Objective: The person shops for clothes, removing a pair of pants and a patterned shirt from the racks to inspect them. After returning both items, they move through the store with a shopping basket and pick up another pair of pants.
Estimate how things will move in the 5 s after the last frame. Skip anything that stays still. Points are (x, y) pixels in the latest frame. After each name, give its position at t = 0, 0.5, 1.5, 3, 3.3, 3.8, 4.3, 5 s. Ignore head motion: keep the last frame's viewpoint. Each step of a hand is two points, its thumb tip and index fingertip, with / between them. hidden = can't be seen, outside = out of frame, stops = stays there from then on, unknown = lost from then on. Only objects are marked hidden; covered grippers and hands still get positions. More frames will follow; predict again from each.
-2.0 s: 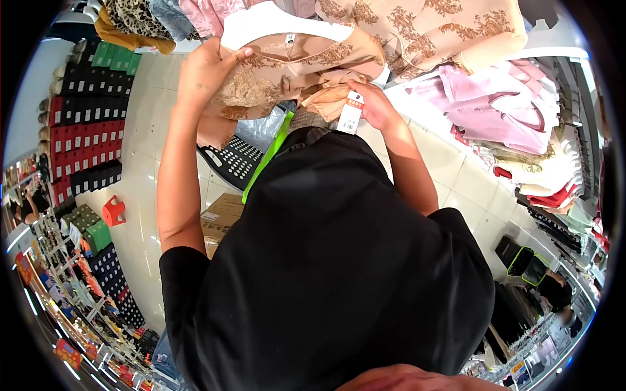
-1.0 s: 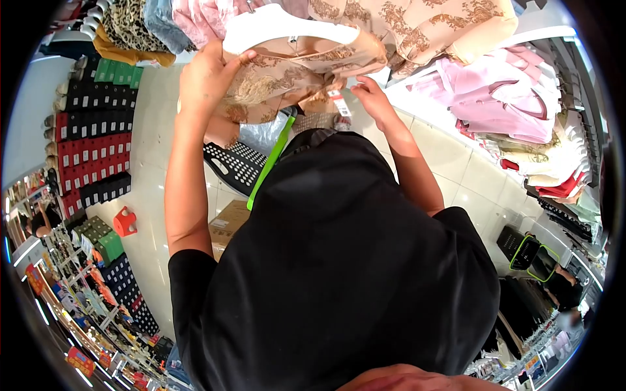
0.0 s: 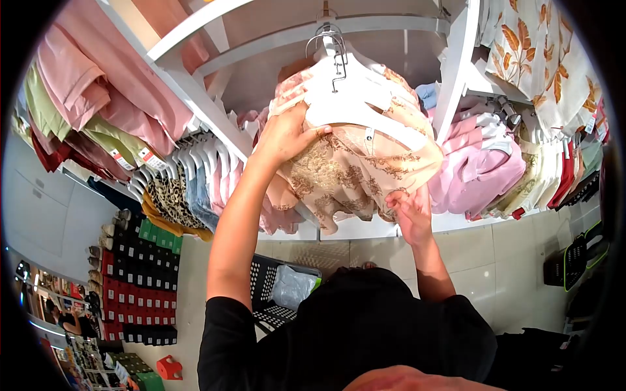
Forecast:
dark shopping basket with green handle: (279, 291) (279, 291) (226, 325) (341, 331) (354, 329) (325, 360) (253, 356) (215, 313)
left hand: (329, 130)/(308, 117) (323, 129)/(308, 109) (304, 325)/(300, 320) (350, 350)/(344, 350) (377, 343)/(369, 346) (370, 338)/(364, 342) (332, 338)/(326, 337) (294, 334)/(287, 337)
right hand: (405, 204)/(409, 169) (397, 206)/(412, 177) (294, 315)/(298, 310) (344, 334)/(350, 331) (367, 328)/(370, 324) (355, 321)/(359, 318) (318, 317)/(323, 313) (283, 317)/(293, 313)

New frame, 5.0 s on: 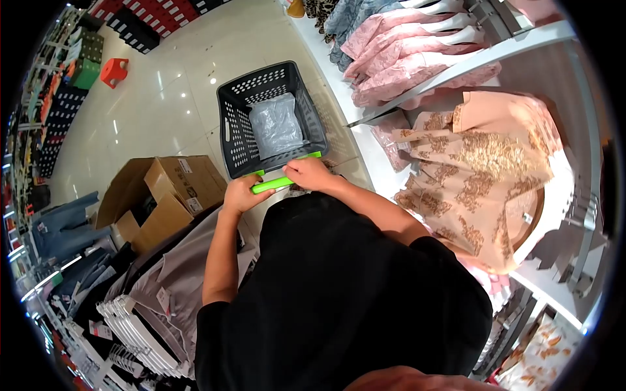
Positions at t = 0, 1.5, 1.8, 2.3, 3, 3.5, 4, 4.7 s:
dark shopping basket with green handle: (272, 122) (258, 165) (260, 165) (257, 165) (263, 198) (268, 223) (281, 245) (288, 282)
left hand: (272, 192)/(260, 183) (329, 173)/(320, 174) (343, 166)/(337, 166) (338, 131)/(339, 142) (298, 103)/(303, 108) (265, 143)/(272, 141) (273, 178)/(277, 186) (287, 228)/(286, 230)
right hand: (285, 169)/(295, 174) (323, 122)/(319, 122) (331, 116)/(328, 115) (304, 97)/(299, 96) (255, 107)/(245, 107) (229, 158)/(224, 164) (235, 201)/(235, 206) (246, 235)/(249, 235)

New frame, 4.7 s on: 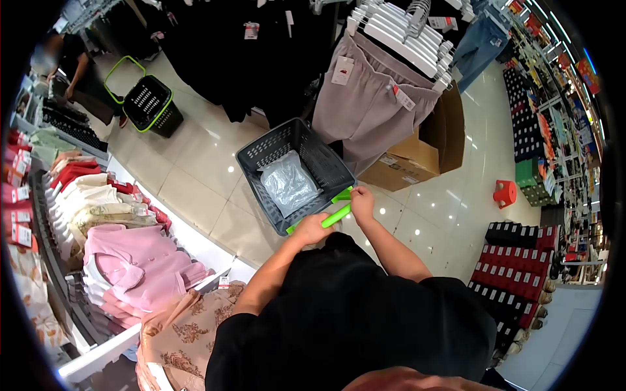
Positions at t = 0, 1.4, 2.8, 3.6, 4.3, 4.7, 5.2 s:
dark shopping basket with green handle: (295, 176) (281, 141) (272, 132) stops
gray-mauve elastic-waist pants: (370, 108) (380, 98) (376, 130) (376, 128) (374, 134) stops
left hand: (334, 228)/(330, 223) (301, 179)/(298, 176) (328, 103)/(328, 101) (334, 118)/(331, 113) (334, 122)/(331, 121) (334, 122)/(331, 122) unknown
right hand: (354, 191)/(351, 191) (427, 94)/(440, 90) (412, 126)/(413, 129) (426, 126)/(420, 128) (435, 127)/(423, 124) (435, 130)/(424, 126) (425, 133)/(425, 128)

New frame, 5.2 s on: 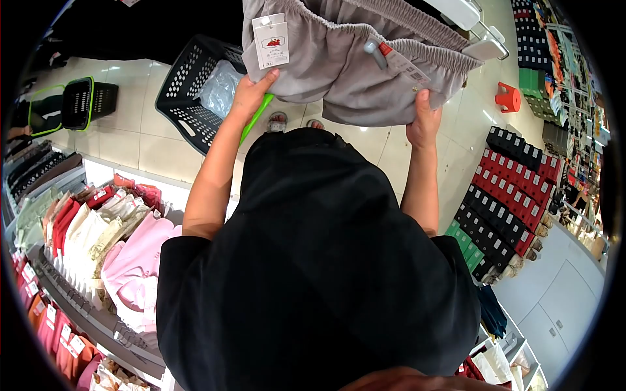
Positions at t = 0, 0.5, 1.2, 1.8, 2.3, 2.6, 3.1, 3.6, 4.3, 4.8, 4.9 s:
dark shopping basket with green handle: (207, 95) (207, 95) (211, 102) (190, 98) (162, 101) (147, 107) (134, 102) (126, 99) (117, 115) (107, 140) (106, 144)
gray-mauve elastic-waist pants: (347, 64) (355, 62) (333, 25) (333, 25) (333, 25) (333, 25) (333, 25) (333, 25) hidden hidden hidden
right hand: (423, 92)/(421, 69) (414, 84)/(418, 66) (329, 56)/(334, 33) (292, 60)/(292, 34) (232, 100)/(233, 88) (218, 108)/(218, 96) (256, 86)/(257, 87) (184, 61)/(185, 65) (106, 72)/(104, 64) (91, 109)/(96, 103) (88, 120)/(92, 112)

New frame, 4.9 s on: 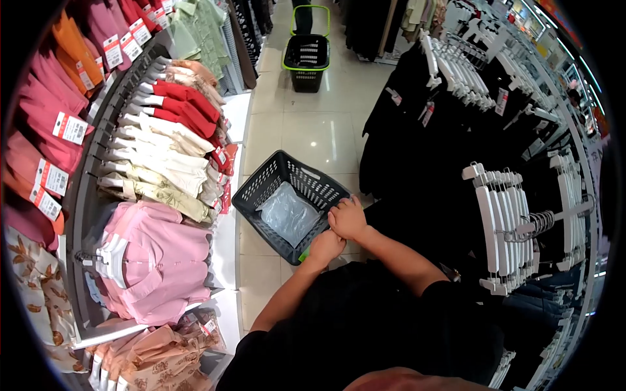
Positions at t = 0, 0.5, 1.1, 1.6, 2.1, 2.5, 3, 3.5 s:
dark shopping basket with green handle: (291, 207) (271, 186) (262, 158) (247, 158) (235, 167) (232, 165) (239, 157) (249, 145)
left hand: (344, 239)/(339, 238) (311, 218)/(306, 218) (288, 199)/(283, 199) (277, 194)/(274, 191) (257, 207)/(257, 204) (249, 206)/(243, 200) (247, 198)/(247, 193) (246, 186)/(249, 185)
right hand: (331, 215)/(337, 214) (299, 194)/(306, 198) (275, 182)/(286, 190) (264, 180)/(274, 189) (260, 189)/(267, 191) (253, 188)/(262, 193) (259, 182)/(266, 188) (253, 180)/(255, 182)

